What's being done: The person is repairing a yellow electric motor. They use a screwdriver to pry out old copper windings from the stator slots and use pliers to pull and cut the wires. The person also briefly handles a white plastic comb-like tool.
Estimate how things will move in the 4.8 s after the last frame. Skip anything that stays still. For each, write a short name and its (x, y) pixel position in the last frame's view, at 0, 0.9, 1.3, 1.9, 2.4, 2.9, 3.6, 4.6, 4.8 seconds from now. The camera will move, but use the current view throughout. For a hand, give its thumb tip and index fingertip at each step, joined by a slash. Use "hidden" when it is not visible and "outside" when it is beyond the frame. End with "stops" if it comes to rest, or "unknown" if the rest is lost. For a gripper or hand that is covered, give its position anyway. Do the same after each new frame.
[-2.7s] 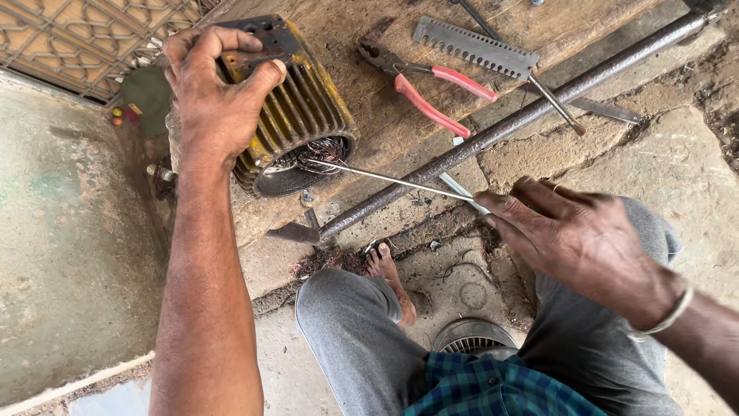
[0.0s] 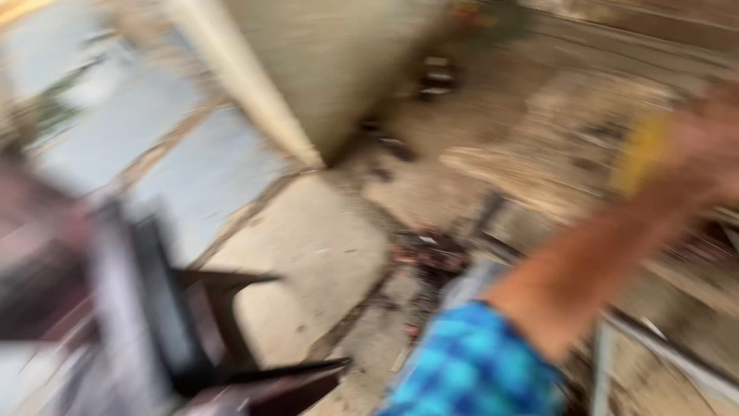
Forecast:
yellow ribbed electric motor housing: hidden (726, 217) (725, 214) (723, 218) (731, 218) (725, 214) (719, 213) (708, 210) (708, 211)
long screwdriver with green handle: hidden (537, 313) (527, 297) (532, 302) (595, 371) (628, 360) outside (583, 358) (551, 331)

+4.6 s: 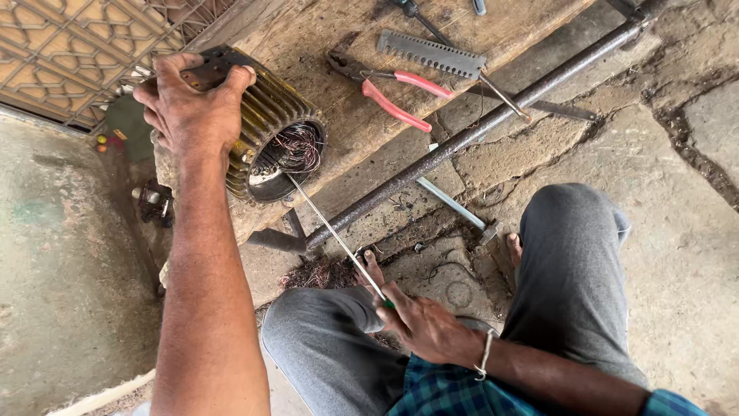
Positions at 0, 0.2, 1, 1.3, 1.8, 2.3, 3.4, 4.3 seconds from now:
long screwdriver with green handle: (352, 257) (345, 255) (377, 264) (395, 209) (383, 198) (392, 179) stops
left hand: (250, 78)/(191, 56) (251, 80)/(192, 56) (250, 86)/(196, 57) (258, 85)/(209, 55) (258, 92)/(214, 59) (259, 93)/(217, 56) (261, 97)/(213, 49) (261, 96)/(206, 43)
right hand: (383, 322)/(378, 299) (363, 308)/(367, 270) (426, 291)/(408, 266) (445, 243)/(431, 216) (463, 221)/(417, 195) (473, 218)/(415, 174) (484, 191)/(439, 169) (475, 183)/(424, 167)

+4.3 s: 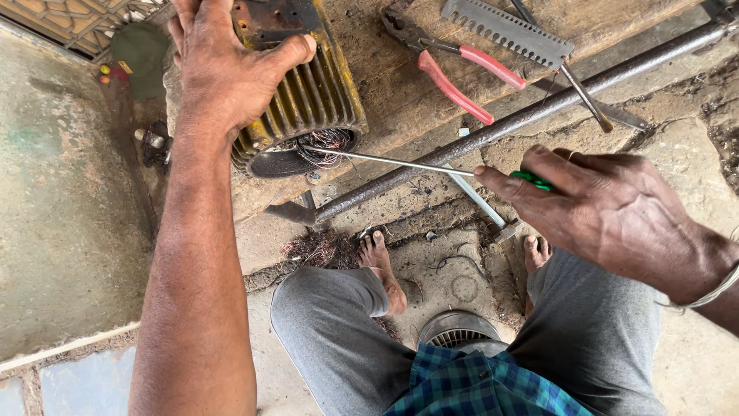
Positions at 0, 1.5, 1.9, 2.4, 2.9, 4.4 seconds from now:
long screwdriver with green handle: (445, 170) (423, 166) (435, 185) (390, 265) (346, 278) (349, 272)
left hand: (308, 55)/outside (305, 49)/outside (302, 53)/(254, 0) (281, 39)/(222, 8) (280, 30)/(215, 6) (262, 44)/(170, 24)
right hand: (543, 196)/(489, 169) (506, 184)/(461, 162) (490, 212)/(481, 201) (431, 331)/(440, 298) (349, 344)/(350, 334) (361, 335)/(355, 324)

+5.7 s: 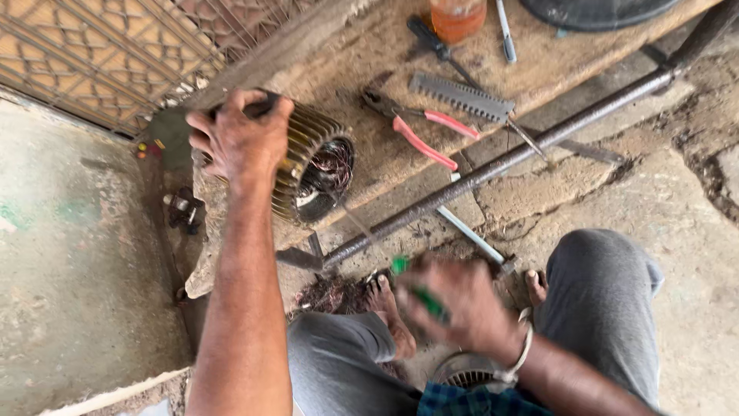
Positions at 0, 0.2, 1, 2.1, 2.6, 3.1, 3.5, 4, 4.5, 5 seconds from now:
long screwdriver with green handle: (383, 247) (399, 175) (422, 255) (404, 281) (369, 154) (561, 194) (402, 67) (389, 67) stops
pliers with pinkish-red handles: (416, 126) (416, 126) (416, 126) (416, 126) (416, 126) (416, 126) (416, 126) (424, 210) (359, 209) (353, 212)
right hand: (408, 300)/(405, 282) (394, 179)/(393, 174) (462, 308)/(460, 282) (445, 358)/(432, 334) (382, 135)/(399, 150) (618, 194)/(610, 214) (435, 118)/(436, 107) (428, 234)/(435, 244) (395, 240)/(387, 215) (391, 243)/(350, 199)

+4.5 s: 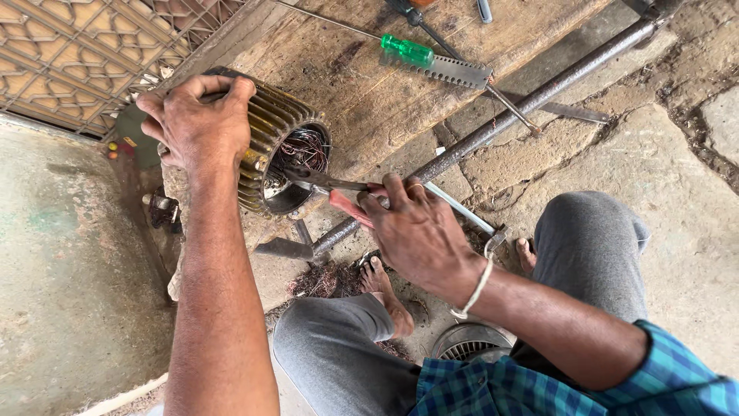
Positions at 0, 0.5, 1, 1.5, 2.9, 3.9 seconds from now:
yellow ribbed electric motor housing: (266, 141) (268, 140) (267, 144) (263, 144) (253, 150) (248, 150)
pliers with pinkish-red handles: (339, 192) (332, 196) (325, 178) (332, 195) (327, 197) (296, 193)
left hand: (252, 89)/(232, 89) (253, 85)/(235, 90) (248, 89)/(222, 85) (242, 90)/(217, 88) (233, 104)/(208, 106) (228, 103)/(199, 101)
right hand: (380, 221)/(370, 196) (376, 225)/(328, 182) (365, 192)/(342, 173) (360, 233)/(356, 218) (349, 233)/(344, 221) (336, 194)/(279, 171)

